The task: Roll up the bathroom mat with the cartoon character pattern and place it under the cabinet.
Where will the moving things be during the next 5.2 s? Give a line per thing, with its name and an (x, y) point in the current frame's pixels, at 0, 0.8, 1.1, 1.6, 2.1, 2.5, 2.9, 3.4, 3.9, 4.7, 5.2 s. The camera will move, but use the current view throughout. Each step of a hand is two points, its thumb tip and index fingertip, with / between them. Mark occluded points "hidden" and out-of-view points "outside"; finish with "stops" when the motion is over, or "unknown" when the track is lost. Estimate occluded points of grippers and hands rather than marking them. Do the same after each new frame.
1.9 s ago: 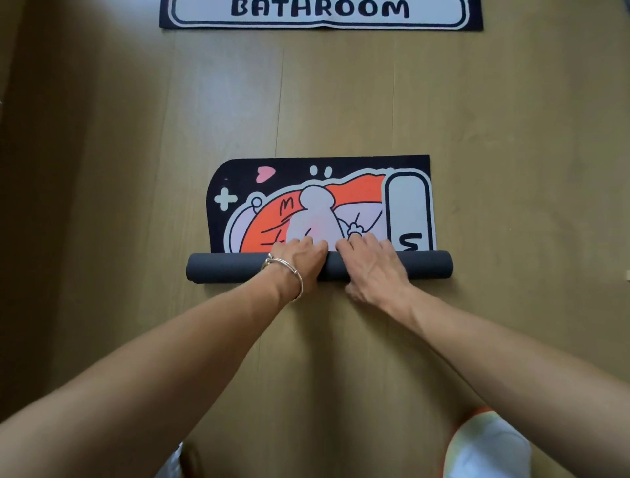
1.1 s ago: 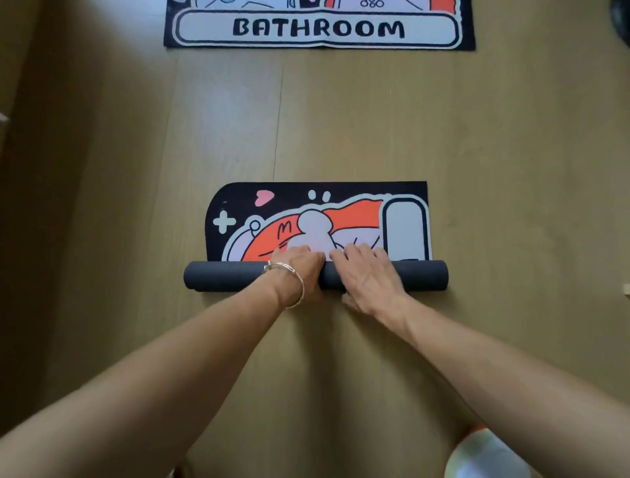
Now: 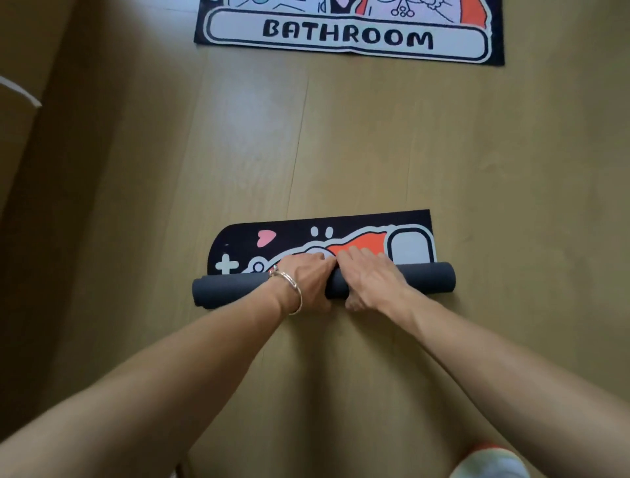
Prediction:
black cartoon bathroom mat: (324, 268) (324, 270) (325, 269) (329, 276) (335, 276) (373, 225) (491, 151) outside outside outside outside
left hand: (335, 290)/(333, 262) (329, 282)/(331, 252) (336, 284)/(333, 254) (336, 293)/(337, 244) (327, 275)/(327, 248) (366, 237)/(364, 210) (459, 186)/(436, 154) outside outside outside/(563, 90) outside/(593, 247)
right hand: (348, 294)/(341, 263) (350, 288)/(347, 260) (350, 285)/(346, 253) (351, 292)/(349, 247) (350, 289)/(366, 255) (391, 234)/(408, 208) (490, 169)/(512, 112) outside outside (589, 153)/(621, 144) (613, 386)/outside

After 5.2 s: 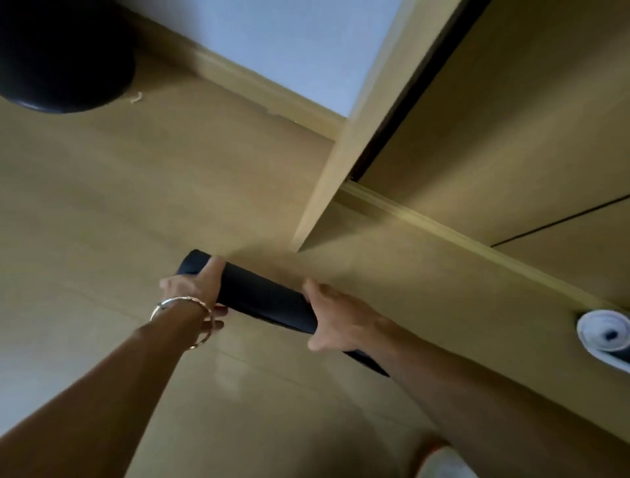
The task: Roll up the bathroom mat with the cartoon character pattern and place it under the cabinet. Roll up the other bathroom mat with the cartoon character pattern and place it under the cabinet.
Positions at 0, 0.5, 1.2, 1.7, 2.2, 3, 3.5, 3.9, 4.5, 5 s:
black cartoon bathroom mat: (285, 306) (413, 285) (512, 281) (525, 285) hidden hidden hidden hidden hidden hidden
left hand: (223, 260)/(197, 280) (334, 263)/(318, 290) (421, 267)/(412, 260) (427, 275)/(417, 261) (191, 302)/(169, 302) outside outside outside outside outside
right hand: (312, 342)/(308, 303) (414, 298)/(405, 268) (505, 305)/(501, 266) (440, 297)/(436, 283) (184, 295)/(187, 292) unknown

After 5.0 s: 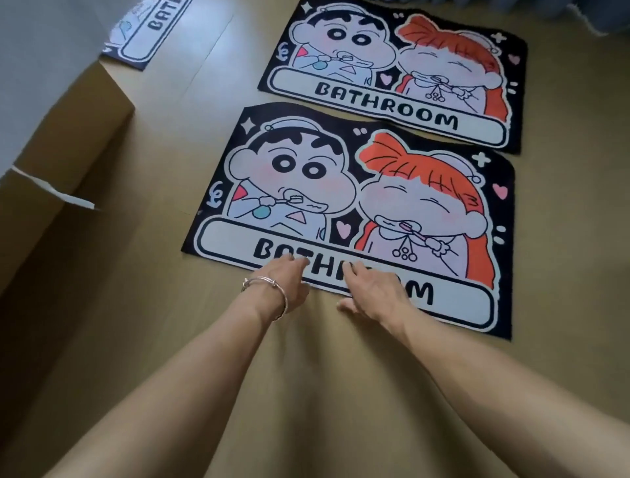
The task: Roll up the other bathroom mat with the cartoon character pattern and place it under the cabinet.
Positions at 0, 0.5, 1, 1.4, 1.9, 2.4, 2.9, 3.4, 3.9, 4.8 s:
black cartoon bathroom mat: (354, 212) (388, 224) (460, 265) (479, 275) (481, 276) (476, 275) (414, 282) (411, 280) (407, 281) (402, 289)
left hand: (309, 280)/(309, 256) (357, 298)/(359, 274) (533, 412)/(543, 400) (450, 392)/(447, 369) (429, 387)/(429, 375) (382, 388)/(373, 387) (429, 466)/(407, 455) (407, 434)/(419, 416) (420, 442)/(414, 421) (388, 431)/(387, 425)
right hand: (334, 297)/(349, 271) (430, 300)/(432, 312) (548, 389)/(550, 347) (469, 444)/(476, 426) (444, 414)/(440, 400) (442, 418)/(436, 417) (470, 451)/(457, 444) (460, 440)/(455, 440) (445, 444)/(445, 436) (448, 454)/(439, 439)

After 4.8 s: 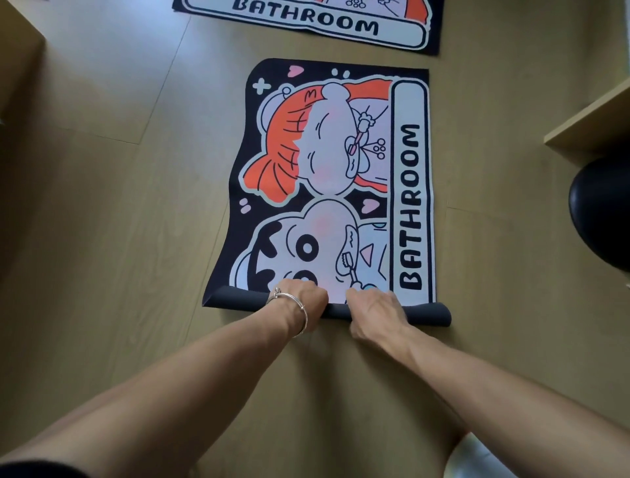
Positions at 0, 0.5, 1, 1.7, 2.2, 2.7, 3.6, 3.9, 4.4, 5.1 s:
left hand: (309, 303)/(312, 302) (307, 306)/(310, 303) (307, 300)/(309, 296) (312, 298)/(317, 291) (314, 292)/(321, 283) (321, 305)/(312, 284) (323, 288)/(318, 280) (318, 286)/(319, 278) (319, 274)/(321, 265) (313, 257)/(319, 248)
right hand: (359, 313)/(354, 305) (363, 310)/(354, 305) (357, 308)/(350, 300) (354, 308)/(348, 302) (351, 305)/(345, 299) (348, 298)/(341, 286) (331, 300)/(334, 292) (338, 314)/(341, 295) (338, 289)/(341, 277) (356, 275)/(341, 261)

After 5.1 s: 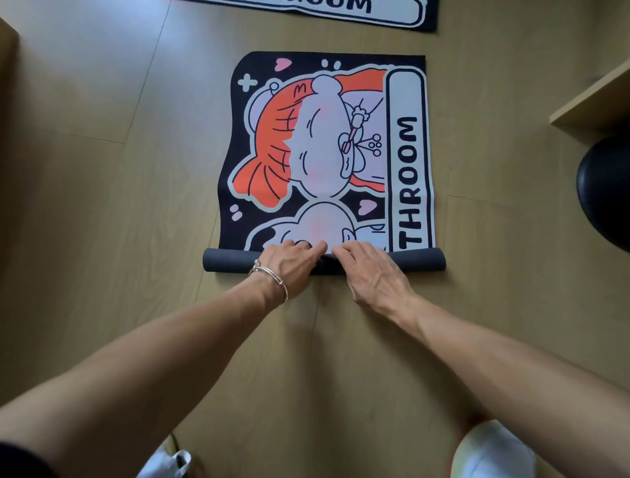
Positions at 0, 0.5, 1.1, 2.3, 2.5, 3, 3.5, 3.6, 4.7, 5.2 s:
black cartoon bathroom mat: (325, 192) (325, 189) (319, 194) (320, 193) (319, 188) (319, 181) (319, 170) (319, 167) (320, 239) (320, 252)
left hand: (312, 255)/(317, 244) (291, 277)/(300, 247) (307, 262)/(306, 254) (331, 259)/(319, 213) (330, 261)/(319, 217) (329, 241)/(316, 196) (322, 227)/(310, 185) (319, 218)/(308, 178) (309, 286)/(312, 264) (306, 295)/(311, 274)
right hand: (356, 271)/(340, 257) (358, 264)/(339, 236) (359, 257)/(341, 240) (328, 252)/(327, 218) (326, 234)/(325, 204) (336, 239)/(337, 207) (332, 196)/(335, 176) (330, 198)/(335, 176) (343, 291)/(335, 270) (333, 335)/(337, 282)

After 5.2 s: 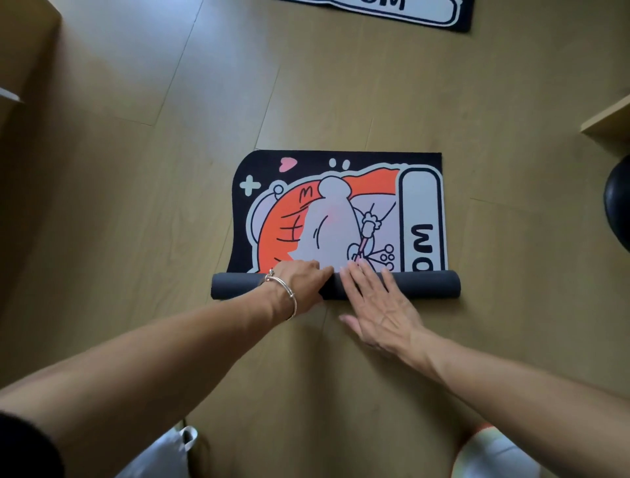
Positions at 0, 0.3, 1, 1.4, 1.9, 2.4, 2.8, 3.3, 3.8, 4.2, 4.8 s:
black cartoon bathroom mat: (337, 244) (337, 236) (337, 207) (337, 190) (336, 189) (338, 241) (335, 230) (336, 205) (341, 195) (374, 171) (403, 208)
left hand: (321, 285)/(326, 266) (324, 286)/(321, 253) (334, 221)/(326, 186) (341, 212)/(329, 177) (320, 219)/(326, 180) (324, 266)/(331, 222) (326, 228)/(323, 187) (316, 229)/(327, 180) (327, 205)/(320, 184) (377, 190)/(361, 159) (407, 142)/(389, 156)
right hand: (344, 328)/(352, 275) (335, 264)/(341, 225) (332, 225)/(344, 194) (342, 213)/(347, 185) (363, 211)/(347, 180) (359, 257)/(353, 223) (339, 253)/(350, 206) (347, 222)/(351, 180) (366, 196)/(368, 156) (369, 136)/(412, 135) (372, 198)/(380, 185)

